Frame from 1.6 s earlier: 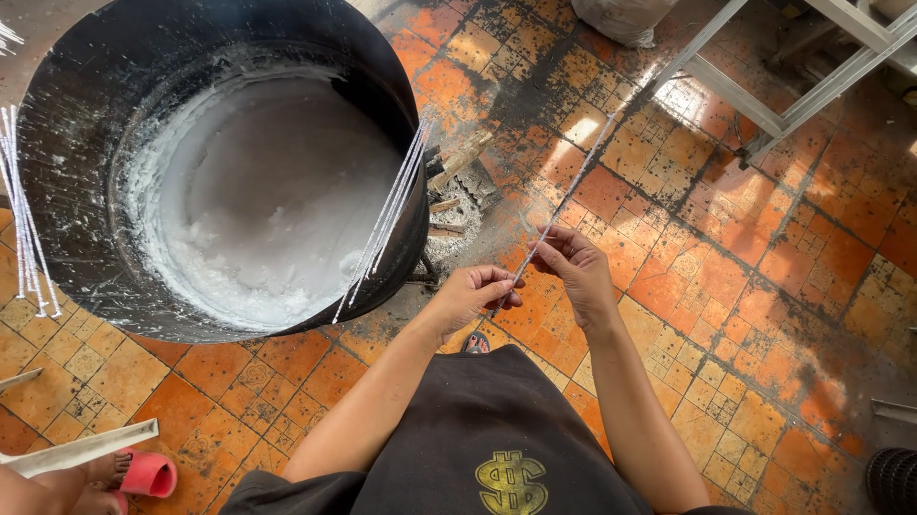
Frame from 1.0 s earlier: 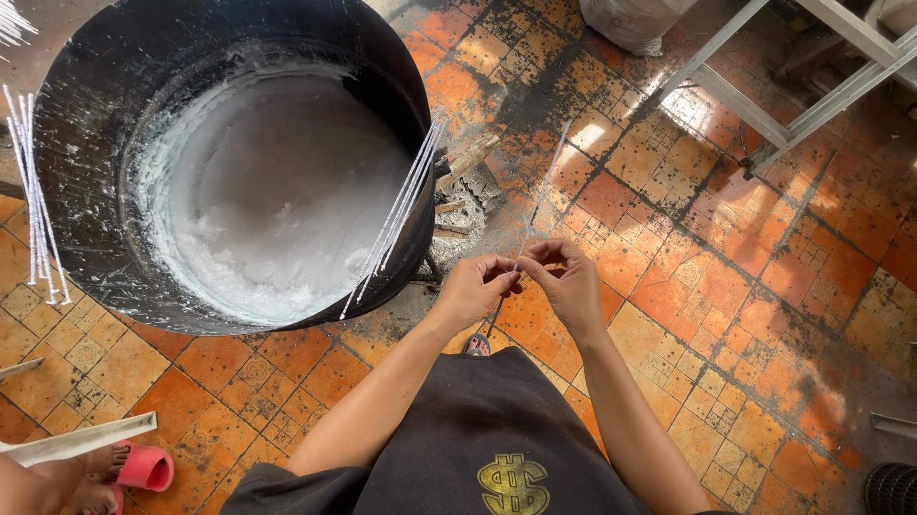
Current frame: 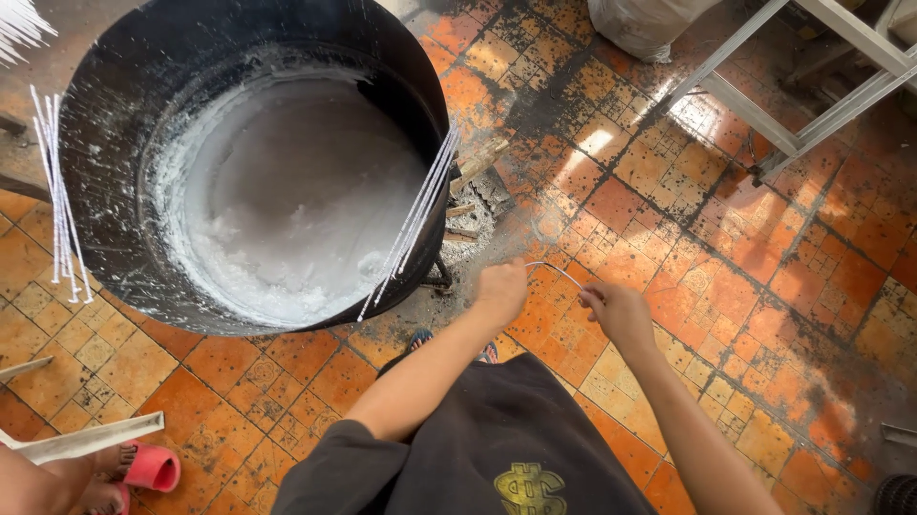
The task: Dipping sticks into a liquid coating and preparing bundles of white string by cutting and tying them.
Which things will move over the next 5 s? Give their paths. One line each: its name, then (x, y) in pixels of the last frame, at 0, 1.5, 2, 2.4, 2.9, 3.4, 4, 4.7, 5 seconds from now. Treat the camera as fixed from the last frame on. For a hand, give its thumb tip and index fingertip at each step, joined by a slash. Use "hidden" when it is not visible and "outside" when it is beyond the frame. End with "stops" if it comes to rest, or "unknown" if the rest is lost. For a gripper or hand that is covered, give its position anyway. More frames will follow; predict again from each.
thin wax-coated wick: (552, 267) (558, 116) (570, 94) (555, 126) (466, 192) hidden hidden hidden hidden
charred black stick: hidden hidden hidden hidden (467, 185) (467, 185) (446, 199) (507, 161) (529, 159)
left hand: (520, 275)/(516, 279) (555, 143)/(558, 142) (592, 100)/(588, 103) (583, 120)/(583, 124) (482, 193)/(481, 194) (487, 191)/(480, 199) (459, 200)/(458, 206) (509, 168)/(508, 175) (532, 167)/(527, 175)
right hand: (581, 296)/(582, 295) (558, 117)/(553, 128) (579, 98)/(578, 108) (569, 126)/(571, 137) (509, 152)/(511, 160) (508, 142)/(507, 151) (511, 148)/(509, 157) (511, 162)/(509, 167) (523, 166)/(520, 170)

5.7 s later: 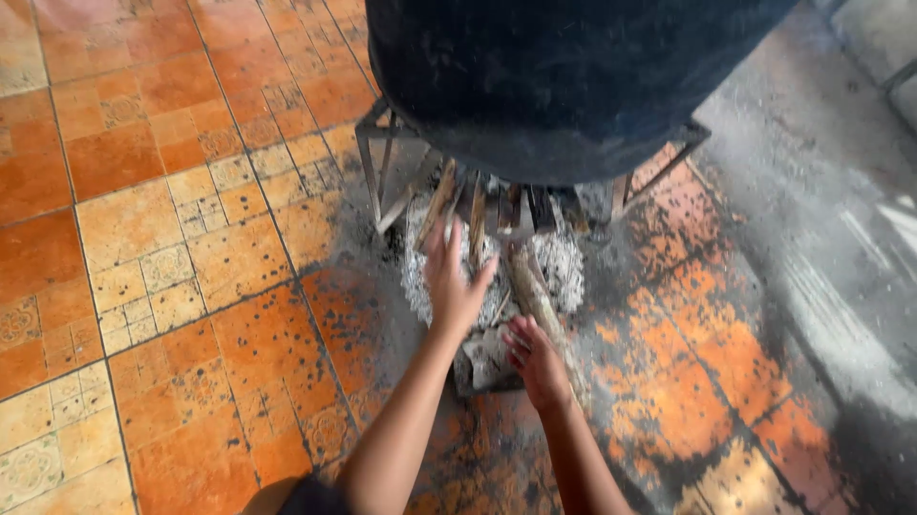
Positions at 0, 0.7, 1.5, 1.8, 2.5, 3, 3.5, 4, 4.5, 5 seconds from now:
charred black stick: (509, 209) (509, 209) (509, 209) (509, 209) (528, 215) (540, 197) stops
narrow split firewood stick: (477, 217) (479, 224) (478, 215) (479, 197) (455, 176) stops
wide split firewood piece: (437, 205) (437, 205) (437, 205) (437, 205) (440, 186) (448, 178) (442, 168) stops
short half-burnt firewood piece: (572, 210) (572, 210) (572, 210) (572, 210) (572, 210) (572, 210) (567, 206) (589, 196) stops
left hand: (496, 253)/(456, 216) (469, 271)/(475, 273) (482, 256)/(478, 253) (490, 199)/(490, 219) (435, 200)/(433, 211) (441, 203)/(437, 196) (474, 237)/(472, 227) (439, 270)/(436, 260) (474, 273)/(474, 264) (505, 281)/(507, 273)
right hand: (532, 320)/(517, 318) (536, 356)/(525, 351) (528, 370)/(517, 363) (529, 360)/(518, 353) (576, 247)/(530, 250) (592, 268)/(554, 259) (631, 232)/(588, 231) (643, 200)/(631, 209) (575, 243)/(604, 210) (567, 261)/(604, 225)

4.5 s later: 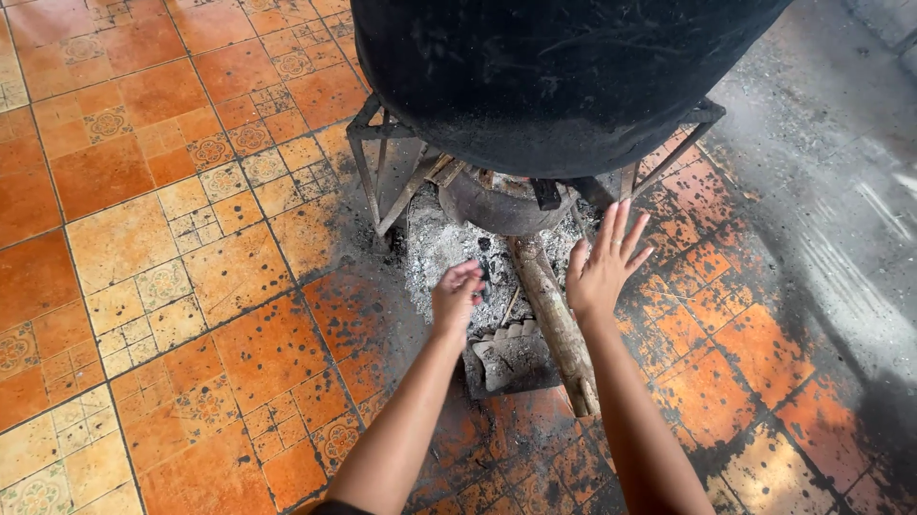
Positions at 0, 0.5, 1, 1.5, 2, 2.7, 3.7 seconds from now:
thick pale log: (553, 325) (553, 325) (553, 325) (553, 325) (541, 321) (537, 313) (542, 310)
left hand: (479, 276)/(478, 267) (512, 283)/(513, 274) (547, 202)/(539, 195) (487, 358)/(510, 363) (463, 377)/(472, 375) (489, 299)/(492, 303) (483, 354)/(485, 347)
right hand: (585, 240)/(615, 202) (577, 258)/(615, 218) (596, 242)/(620, 199) (504, 391)/(498, 358) (541, 395)/(569, 379) (524, 372)/(563, 362) (533, 375)/(571, 359)

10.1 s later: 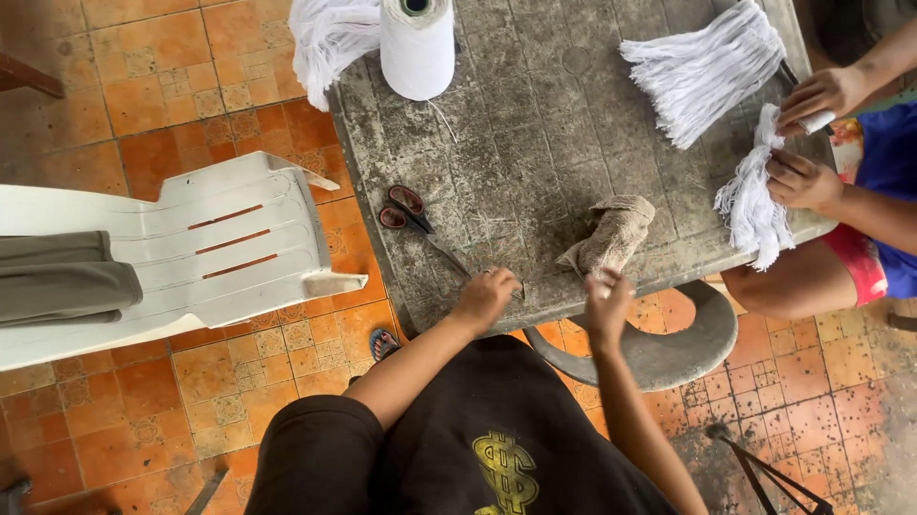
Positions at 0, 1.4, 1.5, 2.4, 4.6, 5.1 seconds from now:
left hand: (507, 297)/(515, 292) (431, 322)/(441, 323) (422, 323)/(432, 326) outside outside (287, 484)/(288, 497)
right hand: (588, 276)/(604, 271) (469, 341)/(469, 331) (464, 349)/(462, 339) outside (585, 498)/(584, 484) (533, 426)/(537, 431)

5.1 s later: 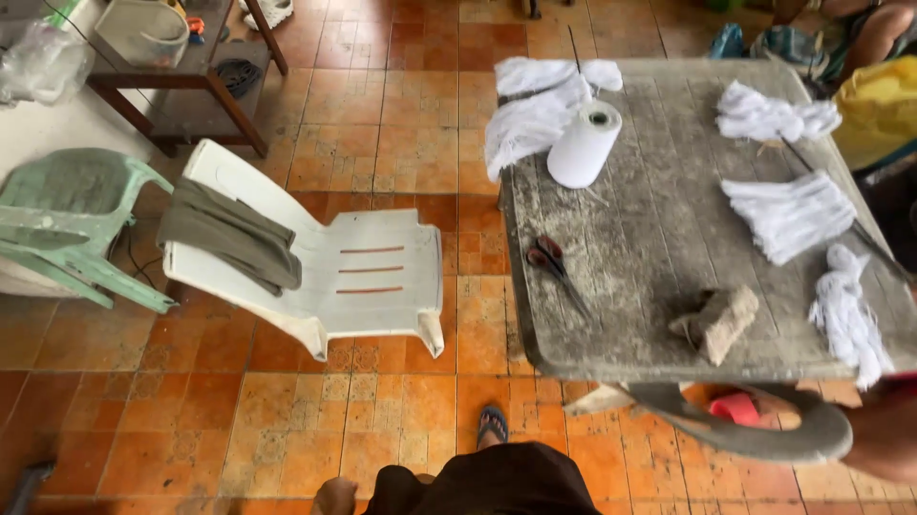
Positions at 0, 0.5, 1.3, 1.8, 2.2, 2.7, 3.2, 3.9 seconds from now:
cone of white string: (583, 145) (583, 145) (583, 145) (583, 145) (583, 145) (590, 140) (593, 174) (629, 195)
left hand: (352, 486)/(349, 500) (322, 354)/(323, 359) (528, 200)/(515, 201) (565, 150)/(566, 145) (558, 104)/(565, 100) (557, 46)/(563, 49) (564, 82)/(570, 86) (599, 158)/(599, 149)
right hand: (612, 495)/(614, 504) (497, 380)/(497, 391) (518, 191)/(525, 183) (556, 177)/(561, 177) (549, 119)/(556, 127) (581, 107)/(605, 99) (582, 136)/(601, 148) (638, 152)/(645, 172)

